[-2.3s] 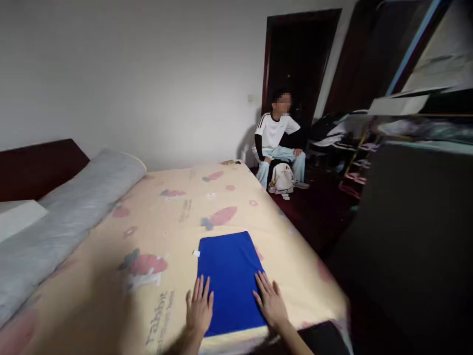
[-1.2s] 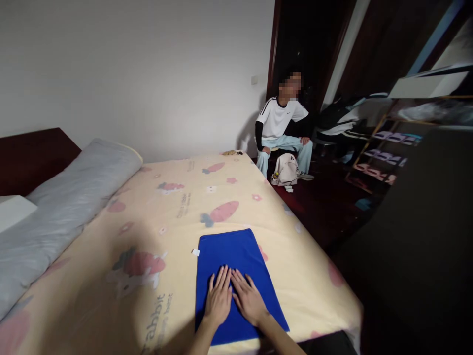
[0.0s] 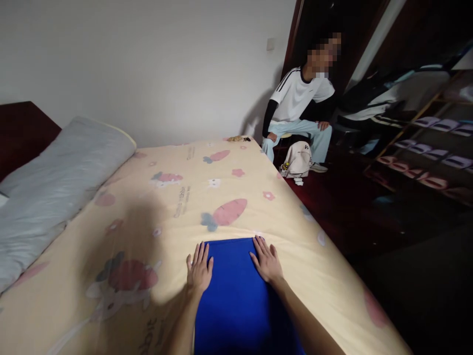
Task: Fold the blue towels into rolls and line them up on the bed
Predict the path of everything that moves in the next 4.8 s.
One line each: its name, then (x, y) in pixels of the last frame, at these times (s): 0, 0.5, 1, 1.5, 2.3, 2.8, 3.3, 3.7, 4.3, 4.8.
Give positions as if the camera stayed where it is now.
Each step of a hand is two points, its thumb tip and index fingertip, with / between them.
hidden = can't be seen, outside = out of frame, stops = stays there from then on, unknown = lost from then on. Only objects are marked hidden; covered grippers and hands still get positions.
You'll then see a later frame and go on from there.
blue towel: (238, 298) (240, 297) (239, 302) (240, 306) (241, 305) (240, 303) (241, 307) stops
left hand: (210, 258)/(208, 245) (235, 285)/(236, 267) (210, 313)/(212, 293) (227, 349)/(229, 325) outside/(254, 341) outside/(210, 351) outside outside outside/(193, 349) outside
right hand: (251, 254)/(254, 237) (238, 282)/(232, 265) (266, 306)/(259, 286) (247, 353)/(239, 324) outside outside/(272, 347) outside outside/(292, 350) (297, 345)/(292, 342) outside

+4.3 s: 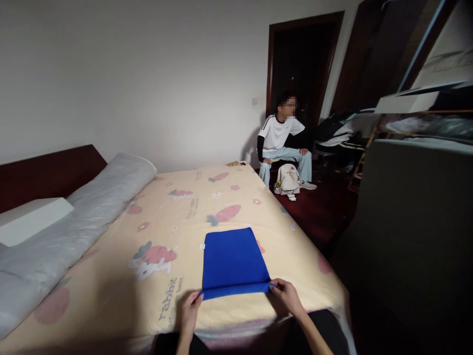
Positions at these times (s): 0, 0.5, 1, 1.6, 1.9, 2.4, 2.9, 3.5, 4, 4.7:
left hand: (203, 294)/(202, 295) (205, 301)/(203, 302) (202, 299)/(203, 298) (213, 295)/(209, 299) (231, 298)/(235, 290) (247, 312)/(249, 293) (207, 301)/(209, 283) (236, 309)/(240, 291) (218, 294)/(215, 278) (216, 294)/(215, 279)
right hand: (270, 285)/(269, 288) (273, 292)/(274, 297) (273, 289)/(271, 289) (269, 288)/(269, 289) (268, 288)/(269, 287) (239, 302)/(233, 291) (258, 295)/(258, 281) (241, 296)/(234, 283) (256, 286)/(255, 273) (246, 278)/(244, 266)

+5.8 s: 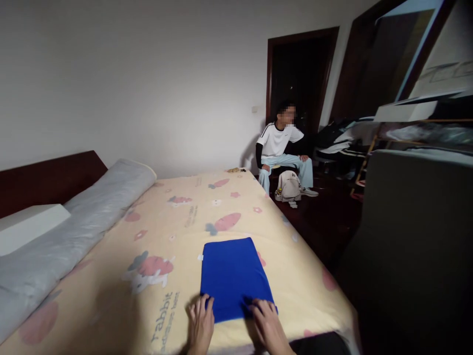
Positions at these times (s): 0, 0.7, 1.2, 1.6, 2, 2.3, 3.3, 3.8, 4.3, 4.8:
blue towel: (233, 278) (232, 279) (233, 280) (234, 291) (234, 289) stops
left hand: (206, 311)/(213, 299) (203, 327)/(214, 318) (198, 327)/(209, 318) (198, 346)/(206, 336) (202, 324)/(199, 329) (198, 327)/(200, 327) (219, 321)/(227, 314) (217, 315)/(222, 309) (224, 311)/(228, 301) (232, 309)/(236, 293)
right hand: (257, 317)/(247, 305) (275, 322)/(261, 305) (276, 312)/(267, 309) (278, 324)/(274, 323) (278, 316)/(278, 317) (277, 312)/(277, 306) (258, 318)/(250, 309) (253, 309)/(248, 303) (246, 305)/(240, 297) (236, 312)/(229, 300)

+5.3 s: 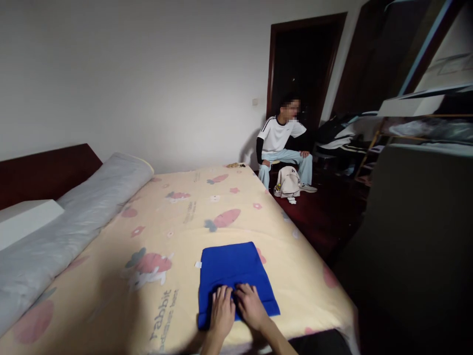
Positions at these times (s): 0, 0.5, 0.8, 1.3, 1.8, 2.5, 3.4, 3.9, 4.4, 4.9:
left hand: (228, 299)/(233, 289) (214, 294)/(218, 284) (213, 288)/(215, 278) (219, 282)/(223, 273) (228, 280)/(233, 269) (219, 270)/(222, 260) (210, 262)/(213, 251) (215, 259)/(216, 249) (233, 331)/(237, 310) (204, 329)/(214, 307)
right hand: (242, 300)/(232, 292) (245, 292)/(238, 283) (255, 283)/(250, 273) (243, 283)/(237, 273) (235, 282)/(228, 273) (242, 267)/(238, 257) (240, 257)/(238, 249) (253, 251)/(253, 243) (237, 323)/(228, 304) (274, 318)/(261, 305)

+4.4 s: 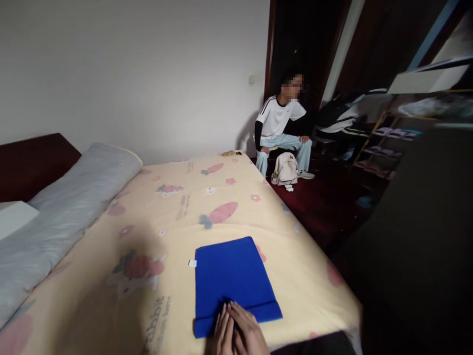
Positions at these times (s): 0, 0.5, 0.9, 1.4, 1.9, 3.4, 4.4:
blue towel: (231, 282) (231, 286) (231, 286) (231, 295) (231, 290) stops
left hand: (231, 339)/(235, 316) (200, 341)/(210, 316) (192, 336)/(204, 317) (192, 341)/(199, 337) (214, 337)/(222, 316) (205, 308)/(206, 296) (222, 293)/(228, 280)
right hand: (235, 335)/(225, 313) (275, 326)/(260, 310) (276, 317)/(263, 306) (277, 314)/(271, 315) (260, 325)/(247, 312) (257, 290)/(251, 280) (236, 291)/(228, 280)

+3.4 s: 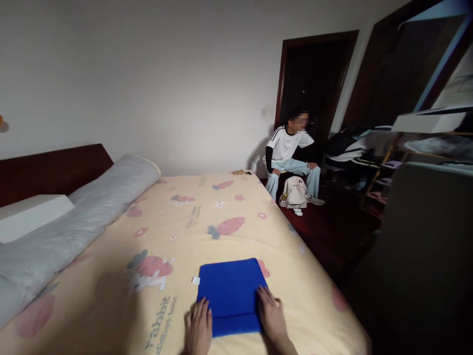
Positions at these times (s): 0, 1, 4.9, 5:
left hand: (208, 311)/(210, 301) (226, 299)/(232, 287) (215, 320)/(220, 304) (211, 320)/(215, 304)
right hand: (260, 301)/(254, 291) (239, 299)/(232, 287) (247, 322)/(241, 306) (253, 321)/(247, 305)

